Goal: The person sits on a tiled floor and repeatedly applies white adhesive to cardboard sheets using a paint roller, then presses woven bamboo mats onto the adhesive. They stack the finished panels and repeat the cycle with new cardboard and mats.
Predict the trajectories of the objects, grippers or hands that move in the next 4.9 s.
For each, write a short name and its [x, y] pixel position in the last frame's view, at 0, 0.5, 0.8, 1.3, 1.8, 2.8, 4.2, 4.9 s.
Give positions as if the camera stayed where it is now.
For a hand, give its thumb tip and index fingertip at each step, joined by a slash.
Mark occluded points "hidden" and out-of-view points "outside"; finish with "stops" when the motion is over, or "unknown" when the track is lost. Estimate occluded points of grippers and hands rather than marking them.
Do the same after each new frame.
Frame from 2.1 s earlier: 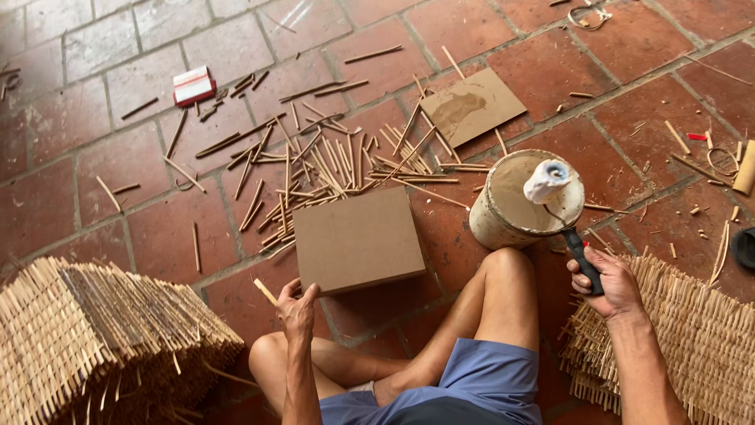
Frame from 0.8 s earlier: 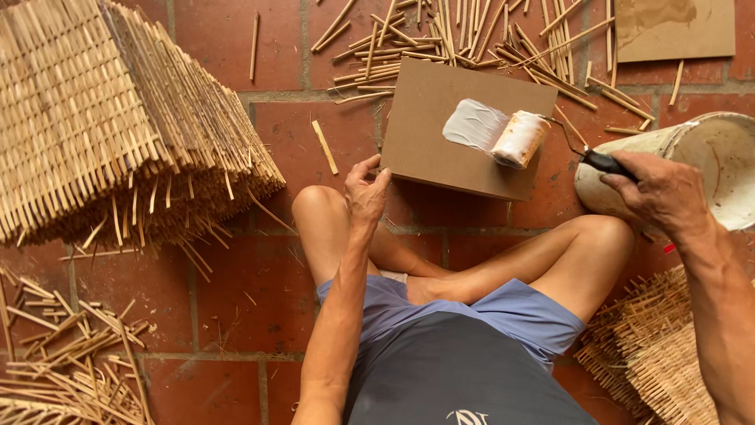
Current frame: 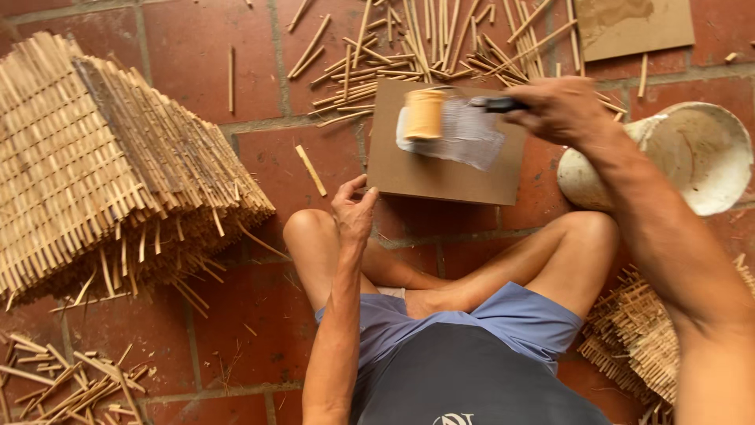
paint roller with black handle: [429, 113] [470, 160] [447, 163] [416, 103] [536, 98] [546, 97] [379, 128] [518, 161]
left hand: [375, 188]/[366, 175] [375, 188]/[368, 178] [372, 184]/[367, 175] [372, 181]/[366, 177] [371, 182]/[365, 178] [370, 181]/[364, 178] [362, 178]/[363, 173] [358, 197]/[365, 192]
right hand: [511, 120]/[519, 109] [548, 173]/[548, 157] [531, 173]/[538, 161] [493, 116]/[504, 108] [611, 103]/[612, 91] [624, 105]/[626, 96] [460, 133]/[463, 120] [602, 183]/[607, 166]

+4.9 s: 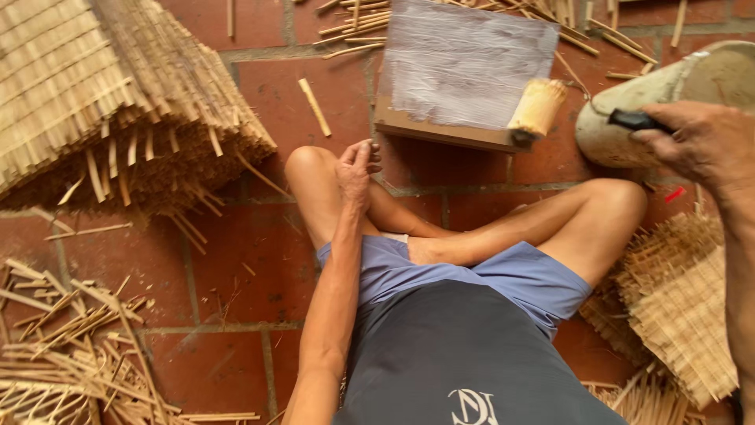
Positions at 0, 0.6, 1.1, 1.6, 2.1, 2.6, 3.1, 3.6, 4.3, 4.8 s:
paint roller with black handle: [540, 107] [437, 118] [486, 120] [439, 37] [752, 142] [713, 178] stops
woven bamboo mat: [690, 313] [690, 313] [690, 313] [690, 313] [690, 313] [690, 313] [652, 316] [672, 327] [667, 325] [666, 322]
left hand: [365, 137]/[373, 134] [363, 138]/[374, 136] [366, 137]/[375, 134] [371, 144]/[372, 135] [369, 157]/[365, 162] [364, 178]/[357, 177] [560, 312]/[561, 298] [584, 314]/[585, 298] [576, 313]/[579, 302] [577, 314]/[582, 304]
right hand: [630, 133]/[638, 115] [528, 126]/[527, 108] [572, 141]/[574, 125] [526, 103]/[527, 77] [686, 238]/[728, 223] [694, 356]/[706, 353] [727, 413]/[740, 396] outside [750, 313]/outside [744, 289]/outside

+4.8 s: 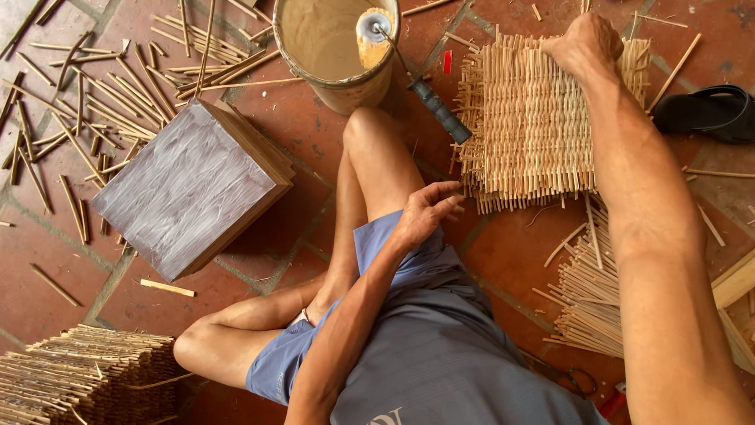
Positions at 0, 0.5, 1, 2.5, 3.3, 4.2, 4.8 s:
woven bamboo mat: [549, 118] [579, 134] [536, 109] [104, 294] [213, 228] [199, 187] [211, 192]
left hand: [456, 201]/[460, 187] [486, 208]/[475, 174] [478, 180]/[480, 169] outside [154, 307]/[149, 297] [133, 244]/[128, 236] [141, 245]/[138, 240]
right hand: [542, 46]/[563, 50] [649, 75]/[638, 68] [711, 98]/[704, 89] [22, 281]/[17, 279] [259, 199]/[250, 172] [259, 150]/[258, 124] [279, 140]/[272, 135]

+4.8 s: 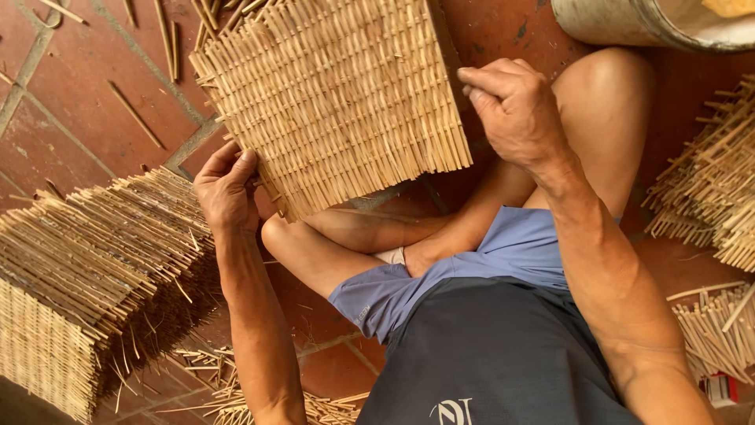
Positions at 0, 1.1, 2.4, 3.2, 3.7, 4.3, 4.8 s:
woven bamboo mat: [336, 100] [337, 90] [333, 89] [413, 126] [390, 142] [282, 187] [264, 247]
left hand: [249, 150]/[242, 137] [258, 145]/[247, 132] [260, 141]/[252, 131] [291, 232]/[286, 214] [233, 263]/[231, 243] [8, 335]/[3, 310] outside
right hand: [472, 87]/[463, 74] [458, 100]/[452, 80] [441, 107]/[443, 92] [570, 113]/[576, 95] [585, 59]/[600, 46] [532, 37]/[538, 15] [510, 111]/[513, 78]

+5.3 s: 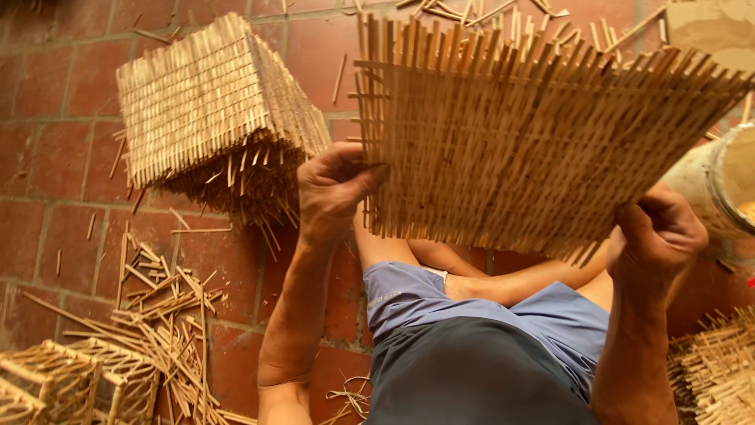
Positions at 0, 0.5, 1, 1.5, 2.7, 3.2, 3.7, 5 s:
woven bamboo mat: [525, 142] [463, 189] [455, 197] [443, 192] [337, 144] [212, 105] [198, 92] [224, 108]
left hand: [383, 170]/[378, 151] [360, 213]/[353, 199] [353, 224]/[349, 209] [351, 220]/[345, 208] [215, 202]/[211, 190] [125, 127]/[109, 118] [129, 117]/[112, 109] [130, 120]/[127, 113]
right hand: [624, 204]/[630, 201] [586, 241]/[595, 231] [568, 247]/[575, 241] [555, 226]/[560, 219] [411, 126]/[413, 128] [261, 47]/[264, 39] [257, 68]/[259, 69] [275, 58]/[256, 45]

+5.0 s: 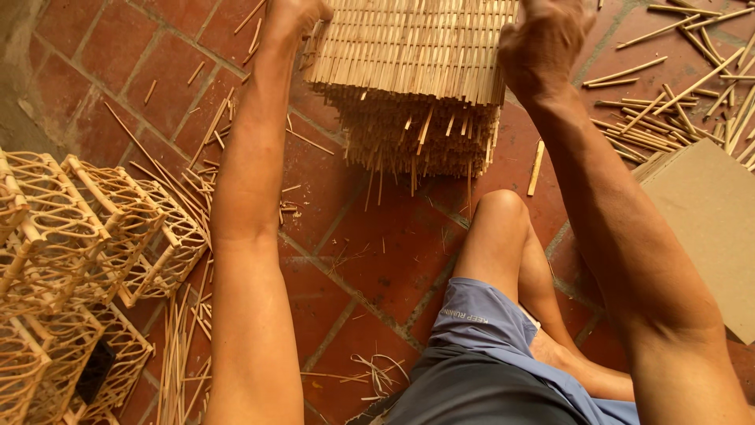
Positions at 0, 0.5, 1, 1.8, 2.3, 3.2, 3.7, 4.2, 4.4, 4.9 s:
woven bamboo mat: [413, 41] [413, 29] [419, 69] stops
left hand: [314, 4]/outside [350, 8]/[354, 15] [543, 216]/[547, 204] [581, 241]/[578, 224] [566, 234]/[555, 215] [589, 240]/[581, 224] [602, 239]/[599, 224] [618, 239]/[608, 220] [618, 242]/[609, 223] [618, 243]/[610, 227]
right hand: [523, 20]/outside [560, 35]/[535, 27] unknown

